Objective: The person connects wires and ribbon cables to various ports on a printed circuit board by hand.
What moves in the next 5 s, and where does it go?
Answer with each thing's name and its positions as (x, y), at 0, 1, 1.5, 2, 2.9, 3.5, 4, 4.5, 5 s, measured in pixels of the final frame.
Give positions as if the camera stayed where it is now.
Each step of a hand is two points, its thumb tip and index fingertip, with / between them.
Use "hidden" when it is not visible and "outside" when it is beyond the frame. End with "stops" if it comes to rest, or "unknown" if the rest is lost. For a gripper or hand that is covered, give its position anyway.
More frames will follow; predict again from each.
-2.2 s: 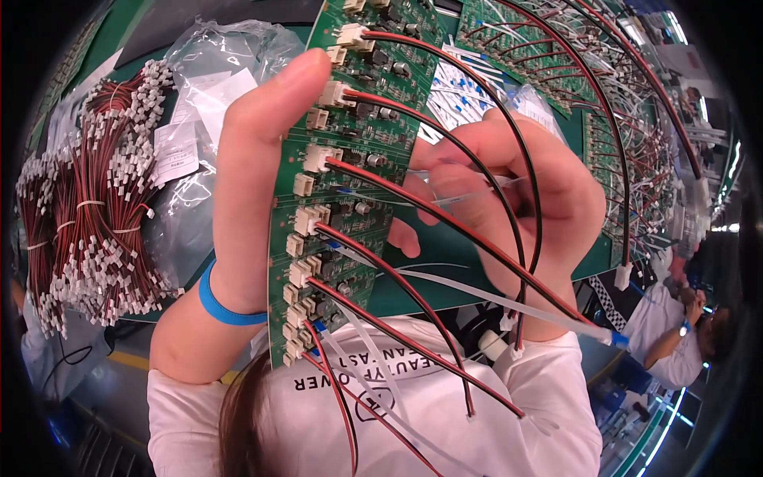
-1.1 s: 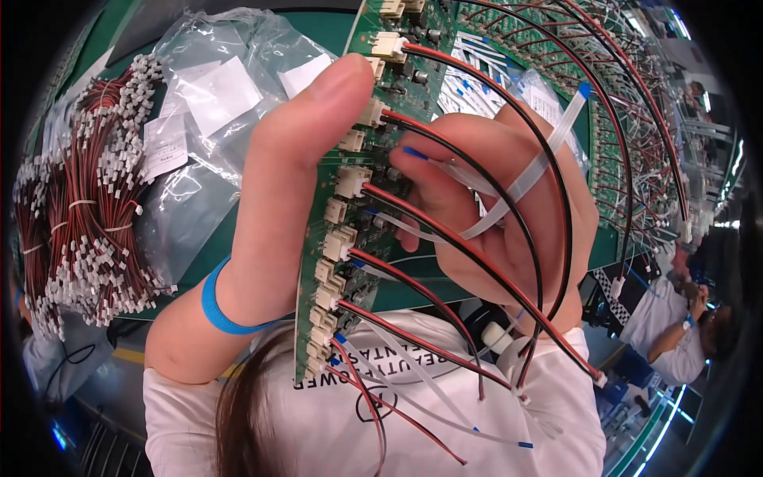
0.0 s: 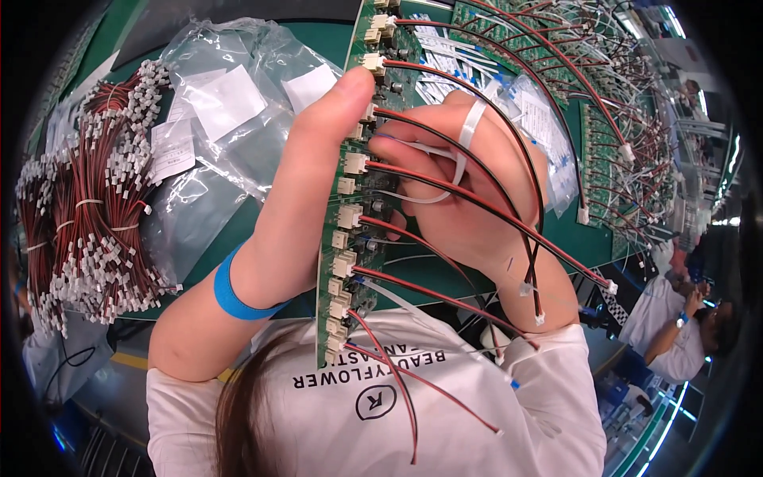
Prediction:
green circuit board panel with red and black wires: (361, 185) (375, 155) (384, 156) (373, 168) (386, 176) (389, 185) (384, 186) (331, 140) (298, 143)
white ribbon cable with blue tips: (435, 150) (476, 106) hidden hidden (485, 138) (484, 154) (482, 145) (401, 64) (318, 8)
left hand: (344, 59)/(423, 121) (303, 62)/(425, 108) (273, 70)/(426, 115) (326, 68)/(427, 113) (355, 78)/(432, 139) (380, 87)/(436, 154) (394, 84)/(432, 162) (261, 56)/(391, 51) (237, 39)/(347, 31)
right hand: (378, 159)/(396, 124) (451, 102)/(458, 72) (449, 132)/(459, 117) (433, 124)/(420, 84) (433, 135)/(447, 119) (434, 143)/(450, 130) (420, 145)/(434, 130) (488, 117)/(496, 78) (474, 67)/(474, 58)

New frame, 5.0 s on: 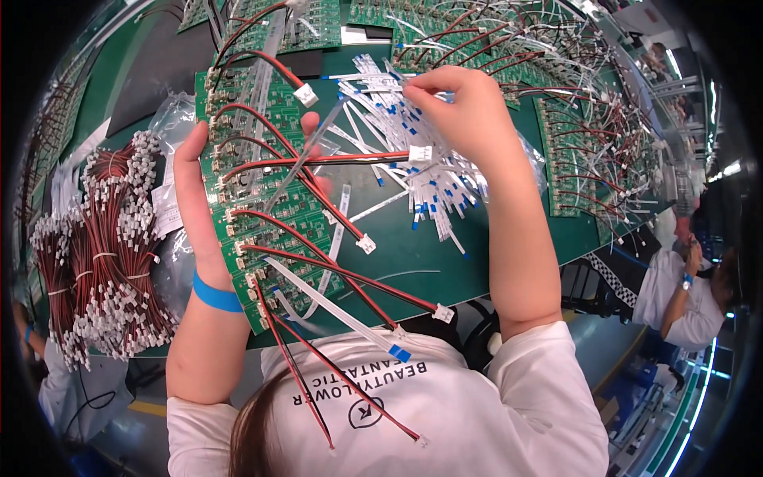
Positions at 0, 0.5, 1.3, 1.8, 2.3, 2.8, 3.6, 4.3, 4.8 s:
green circuit board panel with red and black wires: (265, 197) (259, 200) (311, 187) (309, 189) (295, 182) (310, 199) (323, 214) stops
white ribbon cable with blue tips: (260, 83) (265, 71) (333, 283) (325, 285) (334, 272) (439, 210) (440, 230) (433, 235) (429, 234)
white ribbon cable with blue tips: (381, 91) (438, 72) (407, 73) (414, 85) (422, 99) (425, 131) (429, 185) (422, 172) (403, 169)
left hand: (204, 122)/(288, 96) (198, 131)/(285, 101) (220, 143)/(352, 112) (216, 138)/(355, 117) (212, 154)/(342, 111) (238, 143)/(332, 142) (273, 137)/(360, 166) (293, 134)/(362, 171) (307, 141)/(366, 184)
right hand: (411, 95)/(411, 86) (437, 70)/(425, 64) (406, 76)/(382, 77) (536, 50)/(510, 46) (422, 96)/(407, 96) (374, 164)/(373, 138) (370, 161)/(362, 144) stops

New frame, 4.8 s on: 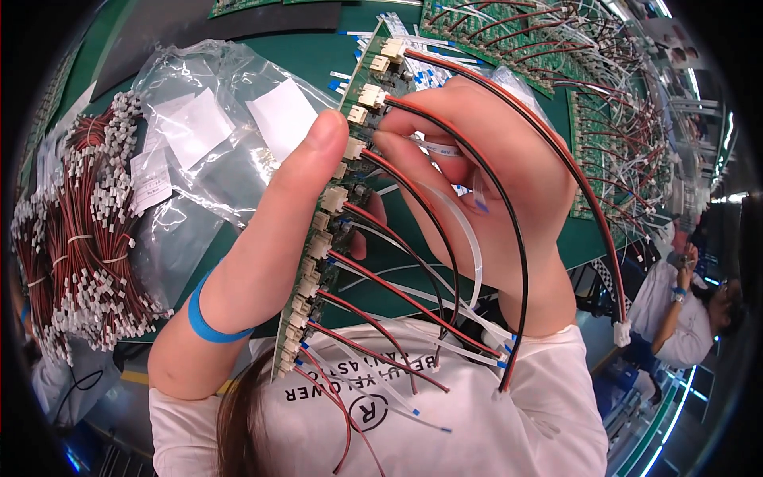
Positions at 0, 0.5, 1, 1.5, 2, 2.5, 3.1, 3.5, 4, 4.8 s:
green circuit board panel with red and black wires: (340, 203) (341, 203) (343, 207) (349, 200) (332, 204) (337, 195) (335, 213) (322, 200) (251, 172) (346, 194)
white ribbon cable with blue tips: (471, 238) (464, 248) (494, 237) (495, 232) (499, 212) (503, 193) (475, 177) (446, 233) outside (493, 254)
white ribbon cable with blue tips: (447, 151) (456, 178) (446, 145) (449, 152) (425, 152) (445, 120) (426, 118) (410, 108) outside (504, 158)
white ribbon cable with blue tips: hidden hidden hidden hidden hidden hidden hidden hidden (525, 66) (485, 126)
left hand: (325, 99)/(392, 162) (329, 116)/(410, 151) (303, 94)/(400, 155) (372, 158)/(400, 166) (383, 164)/(412, 154) (275, 98)/(386, 154) (274, 100)/(391, 129) (281, 86)/(379, 130) (143, 102)/(285, 50) (290, 114)/(402, 146)
right hand: (399, 139)/(396, 107) (386, 143)/(388, 122) (398, 145)/(405, 122) (407, 139)/(399, 115) (381, 139)/(390, 123) (385, 133)/(394, 90) (386, 132)/(389, 101) (386, 128)/(391, 81) (515, 74)/(498, 59) (428, 126)/(433, 82)

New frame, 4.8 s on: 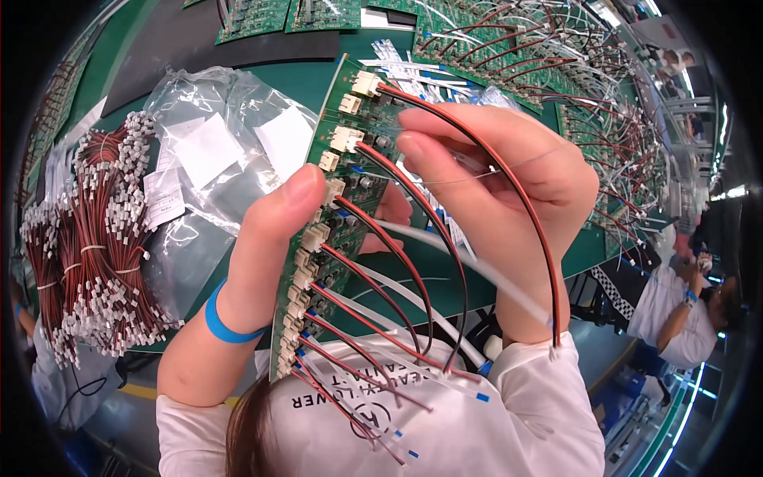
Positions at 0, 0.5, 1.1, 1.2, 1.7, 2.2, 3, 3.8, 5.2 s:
green circuit board panel with red and black wires: (340, 215) (341, 220) (343, 219) (347, 220) (340, 223) (340, 222) (339, 228) (334, 223) (330, 230)
white ribbon cable with blue tips: (471, 262) (470, 249) (472, 252) (470, 252) (460, 260) (447, 263) (459, 249) (450, 260) (457, 221)
white ribbon cable with blue tips: (477, 176) (509, 171) (509, 175) (514, 179) (492, 217) (516, 200) (485, 148) (466, 176) (496, 137)
white ribbon cable with blue tips: (459, 149) (452, 146) (450, 152) (450, 154) hidden hidden hidden (436, 137) (419, 134)
left hand: (290, 149)/(389, 170) (314, 158)/(393, 174) (311, 146)/(391, 165) (313, 149)/(390, 172) (282, 154)/(385, 179) (302, 162)/(388, 180) (330, 152)/(388, 173) (301, 152)/(393, 194) (342, 139)/(397, 173)
right hand: (410, 152)/(411, 114) (409, 137)/(410, 115) (398, 143)/(407, 123) (398, 148)/(407, 128) (395, 155)/(407, 135) (392, 154)/(408, 135) (391, 154)/(395, 136) (392, 143)/(400, 117) (385, 132)/(385, 112)

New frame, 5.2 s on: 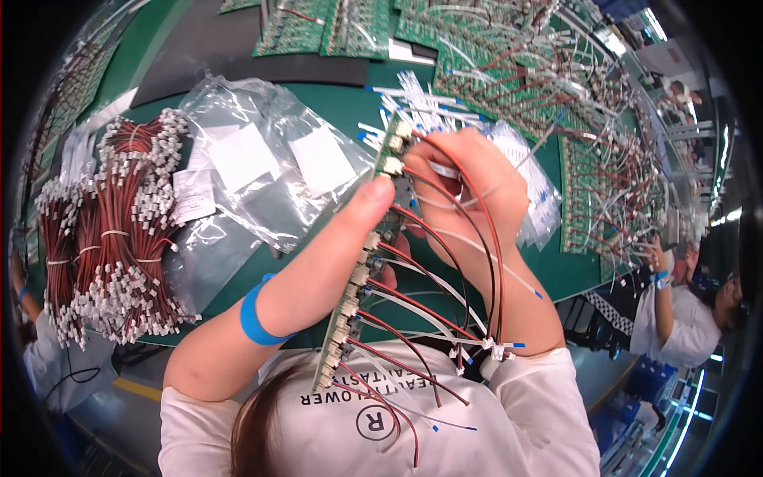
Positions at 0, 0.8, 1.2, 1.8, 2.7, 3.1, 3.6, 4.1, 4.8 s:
green circuit board panel with red and black wires: (364, 244) (339, 248) (335, 237) (355, 280) (364, 309) (363, 308) (372, 310) (367, 307) (351, 323)
white ribbon cable with blue tips: (471, 244) (486, 271) (461, 245) (377, 124) (377, 193) (380, 198) (399, 201) stops
white ribbon cable with blue tips: (507, 176) (496, 210) (474, 169) (439, 113) (409, 167) (408, 177) (425, 181) (422, 186) (418, 193)
white ribbon cable with blue tips: (445, 171) (482, 155) (507, 135) (506, 85) (433, 148) (436, 153) (454, 149) (454, 160) (446, 161)
left hand: (385, 169)/(422, 201) (312, 150)/(417, 185) (288, 136)/(389, 171) (339, 130)/(452, 234) (404, 298)/(424, 343) (392, 308)/(416, 334) (396, 332)/(426, 331) (400, 352)/(430, 332) (402, 319)/(430, 287)
right hand: (416, 165)/(419, 149) (505, 170)/(469, 152) (550, 115)/(512, 94) (442, 152)/(438, 136) (456, 167)/(447, 163) (449, 170)/(445, 165) (459, 168)/(455, 163) (459, 194)/(459, 189) (424, 199)/(432, 195)

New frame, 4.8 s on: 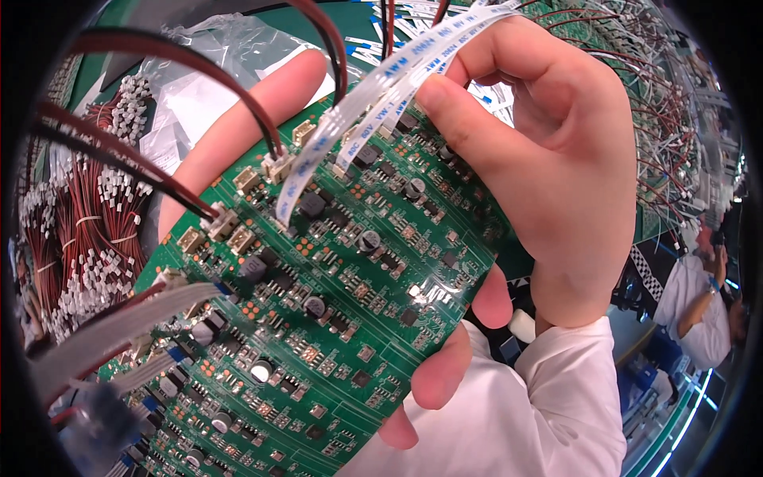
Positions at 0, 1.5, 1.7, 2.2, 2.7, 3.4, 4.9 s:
green circuit board panel with red and black wires: (322, 292) (307, 306) (299, 307) (295, 314) (307, 306) (318, 288) (329, 209)
white ribbon cable with blue tips: (459, 36) (363, 80) (358, 81) (359, 74) (356, 69) (360, 61) hidden
left hand: (400, 286)/(450, 230) (384, 160)/(396, 114) (372, 149)/(383, 106) (366, 126)/(363, 89) (333, 106)/(323, 81) (315, 57)/(440, 109) (284, 40)/(401, 49)
right hand: (432, 94)/(444, 86) (337, 168)/(360, 158) (318, 176)/(350, 177) (353, 156)/(362, 148) (344, 144)/(347, 131) (406, 63)/(403, 61) (386, 47)/(394, 33)

